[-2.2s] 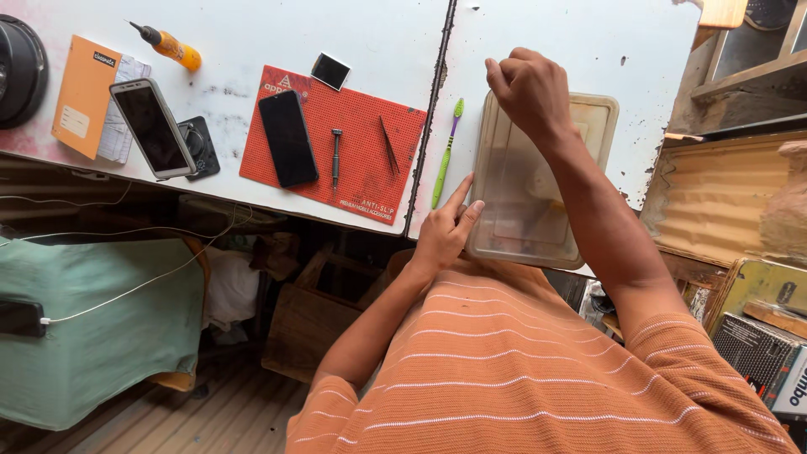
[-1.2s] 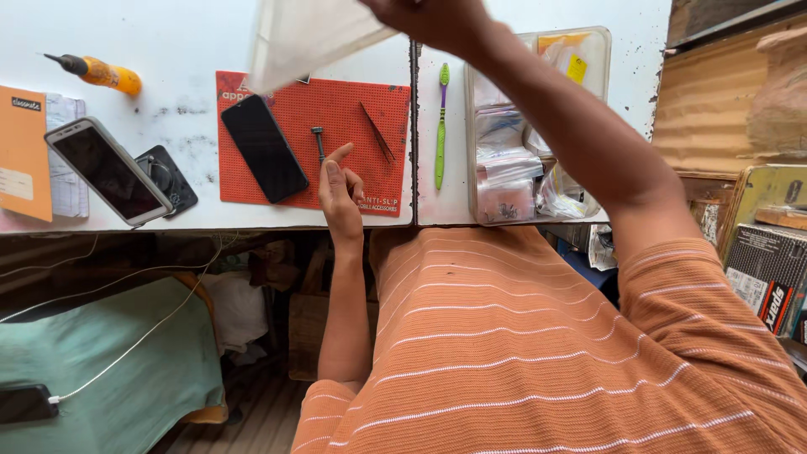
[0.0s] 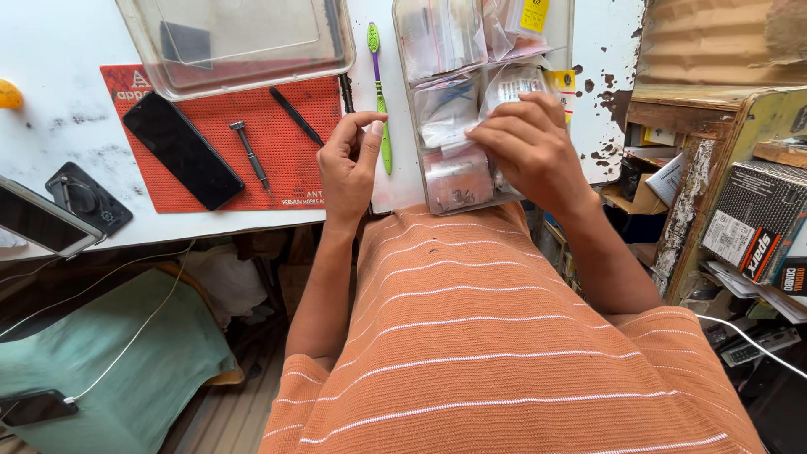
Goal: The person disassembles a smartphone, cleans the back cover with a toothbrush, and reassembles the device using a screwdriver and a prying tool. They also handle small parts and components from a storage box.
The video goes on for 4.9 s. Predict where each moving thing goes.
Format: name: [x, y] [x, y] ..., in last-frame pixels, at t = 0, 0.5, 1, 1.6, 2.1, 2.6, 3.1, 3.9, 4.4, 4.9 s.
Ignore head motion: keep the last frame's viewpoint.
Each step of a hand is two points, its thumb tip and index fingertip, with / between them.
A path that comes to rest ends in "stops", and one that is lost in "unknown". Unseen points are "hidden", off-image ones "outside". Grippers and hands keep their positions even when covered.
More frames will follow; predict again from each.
clear parts bag with yellow label: [523, 88] [523, 88] [523, 88] [508, 88] [599, 78] [398, 137] [347, 102] [368, 115] stops
small pink packet with yellow print: hidden hidden hidden hidden [509, 56] [509, 56] [509, 56] [506, 48] [524, 106] [498, 147]
left hand: [379, 123]/[385, 118] [450, 148]/[439, 110] [444, 139]/[431, 139] [448, 140]/[435, 127] [481, 114]/[470, 66] [399, 145]/[398, 142] [359, 109]/[338, 111] [343, 111]/[309, 87] [456, 178]/[441, 129] [449, 167]/[441, 159]
right hand: [475, 145]/[472, 133] [480, 142]/[468, 130] [583, 98]/[588, 81] [528, 118]/[520, 103] [633, 93]/[649, 83] [446, 173]/[450, 132] [492, 97]/[502, 88] [507, 91]/[518, 71] [493, 150]/[515, 137] [469, 203]/[479, 175]

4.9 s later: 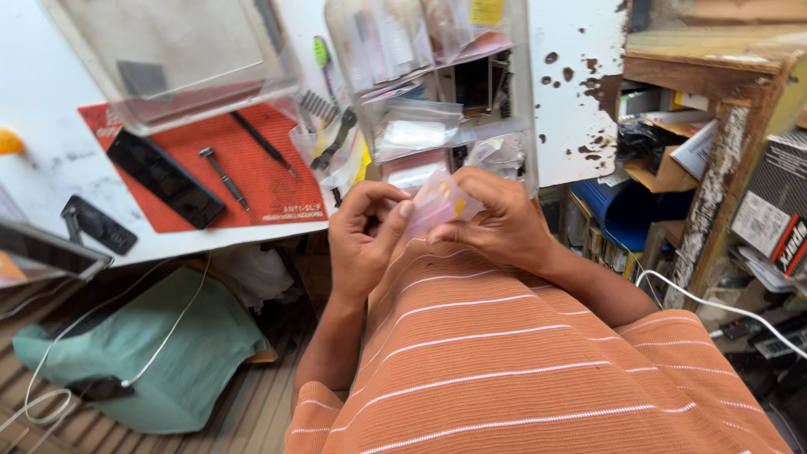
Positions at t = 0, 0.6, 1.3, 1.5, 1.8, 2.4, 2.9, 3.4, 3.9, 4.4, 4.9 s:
small pink packet with yellow print: [439, 206] [362, 241] [307, 264] [303, 264] [295, 269] [260, 291] [265, 280] [274, 284] [232, 350] [238, 235] [268, 224]
tiny metal phone component: hidden hidden hidden hidden hidden hidden hidden hidden hidden [423, 192] [349, 183]
left hand: [410, 205]/[404, 195] [364, 234]/[362, 222] [334, 248]/[339, 239] [339, 249]/[341, 246] [332, 251]/[334, 248] [335, 282]/[333, 277] [353, 270]/[348, 272] [370, 259]/[386, 249] [383, 283]/[374, 262] [282, 191]/[314, 177] [322, 172]/[351, 157]
right hand: [433, 241]/[443, 210] [395, 230]/[400, 222] [382, 228]/[386, 199] [378, 220]/[382, 186] [370, 218]/[371, 185] [349, 277]/[338, 263] [363, 253]/[352, 244] [367, 286]/[361, 279] [394, 199]/[368, 188] [447, 163]/[405, 158] [337, 247]/[295, 191]

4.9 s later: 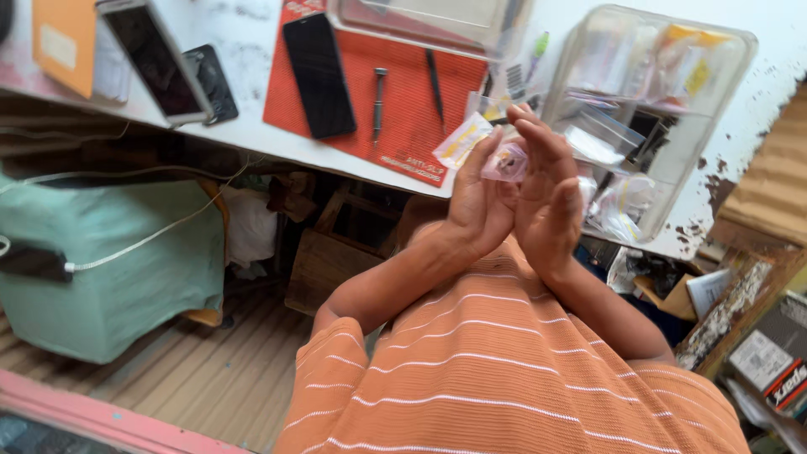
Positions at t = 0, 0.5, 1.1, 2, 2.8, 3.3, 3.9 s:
small pink packet with yellow print: [477, 145] [450, 218] [449, 227] [459, 220] [492, 203] stops
tiny metal phone component: [507, 160] [473, 224] hidden hidden hidden hidden hidden
left hand: [489, 139]/[524, 139] [460, 204]/[486, 209] [463, 220]/[493, 210] [445, 188]/[462, 178] [451, 169]/[472, 159] stops
right hand: [577, 185]/[526, 128] [458, 271]/[462, 257] [481, 252]/[481, 247] [484, 248]/[469, 236] [504, 232]/[496, 208] stops

